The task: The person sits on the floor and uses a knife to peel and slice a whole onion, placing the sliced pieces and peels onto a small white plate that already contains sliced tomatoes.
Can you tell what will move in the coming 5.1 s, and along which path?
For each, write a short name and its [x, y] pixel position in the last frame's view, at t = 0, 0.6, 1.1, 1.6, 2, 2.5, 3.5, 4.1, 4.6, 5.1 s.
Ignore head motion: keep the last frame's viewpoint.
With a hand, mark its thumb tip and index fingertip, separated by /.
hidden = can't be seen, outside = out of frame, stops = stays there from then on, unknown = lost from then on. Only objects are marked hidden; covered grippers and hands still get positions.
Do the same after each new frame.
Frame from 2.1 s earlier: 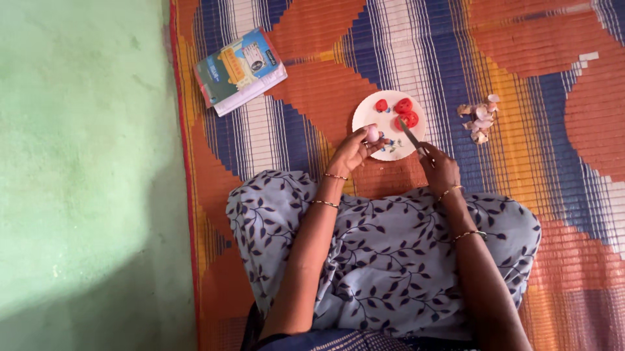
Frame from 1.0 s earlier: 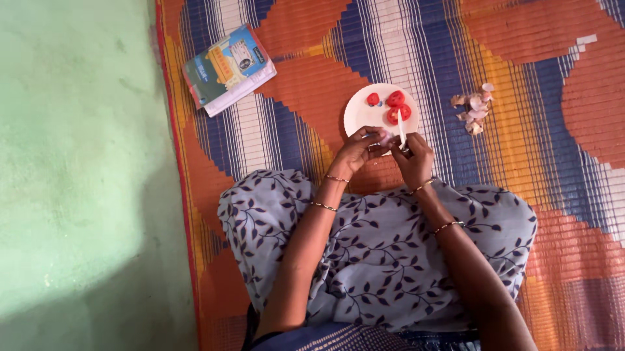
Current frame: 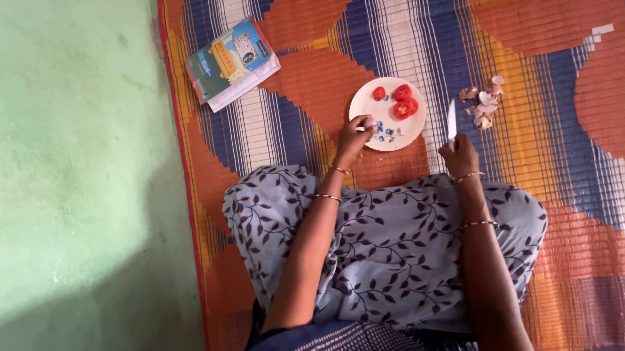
small kitchen knife: [452, 131] [385, 134] [386, 130] [439, 122] [424, 127] [434, 124] [382, 132] stops
right hand: [443, 148]/[453, 142] [387, 160]/[394, 136] [388, 162]/[394, 135] [429, 146]/[446, 120] [422, 146]/[432, 121] [428, 147]/[441, 124] [385, 161]/[389, 135] stops

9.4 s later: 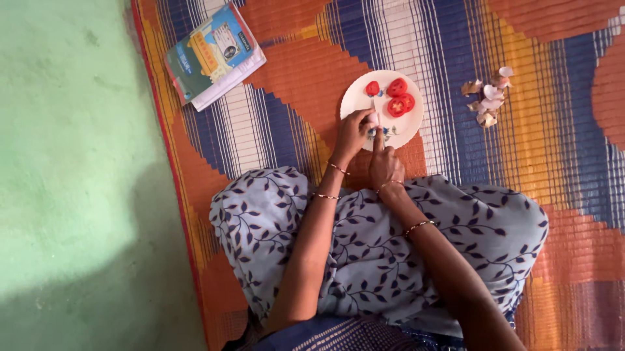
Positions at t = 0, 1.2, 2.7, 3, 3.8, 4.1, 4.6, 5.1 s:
small kitchen knife: [377, 124] [376, 127] [444, 122] [438, 130] [380, 153] [380, 149] stops
small peeled red onion: [372, 118] [366, 111] [347, 132] [359, 133] [370, 140] [370, 137] stops
left hand: [371, 122]/[373, 109] [367, 114]/[365, 102] [346, 136]/[343, 119] [357, 141]/[358, 122] [375, 144]/[371, 131] stops
right hand: [376, 156]/[382, 127] [380, 158]/[382, 130] [419, 143]/[433, 142] [426, 150]/[436, 151] [382, 182]/[388, 155] [382, 183]/[388, 154] stops

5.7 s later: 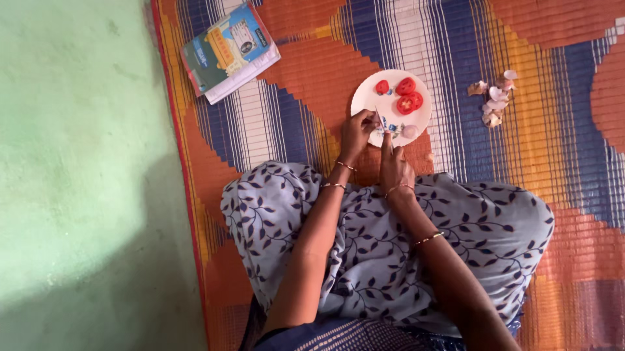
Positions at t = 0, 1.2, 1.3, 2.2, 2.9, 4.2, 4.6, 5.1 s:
left hand: [379, 123]/[374, 116] [381, 122]/[375, 112] [382, 121]/[375, 112] [376, 119]/[370, 111] [375, 116]/[369, 111] [384, 117]/[379, 109] [382, 113]/[378, 108] [383, 116]/[377, 103]
right hand: [390, 161]/[392, 131] [396, 159]/[394, 128] [395, 156]/[393, 126] [390, 147]/[387, 121] [395, 146]/[387, 117] [394, 155]/[398, 125] [395, 159]/[397, 128] [390, 148]/[393, 120]

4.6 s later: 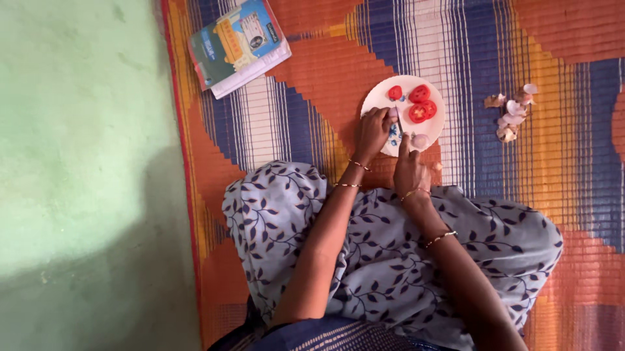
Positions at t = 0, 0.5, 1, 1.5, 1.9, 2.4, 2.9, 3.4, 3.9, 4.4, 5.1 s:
small kitchen knife: [401, 130] [399, 124] [398, 134] [398, 131] [406, 143] [401, 137] [402, 138] [399, 138] [397, 139] [396, 138] [393, 133]
small peeled red onion: [393, 114] [395, 116] [392, 115] [390, 117] [389, 121] [392, 131] [390, 127] stops
left hand: [394, 117]/[390, 110] [396, 119]/[390, 105] [394, 117]/[393, 104] [395, 126]/[392, 106] [398, 128]/[390, 110] [397, 135]/[391, 121] [395, 136]/[391, 121] [393, 131]/[390, 120] stops
right hand: [404, 165]/[409, 133] [399, 152]/[405, 124] [395, 163]/[404, 135] [394, 157]/[404, 131] [406, 168]/[414, 144] [402, 162]/[405, 139] [401, 166]/[409, 139] [399, 172]/[406, 142] [399, 174]/[405, 143] [398, 170]/[403, 140] [393, 165]/[400, 136]

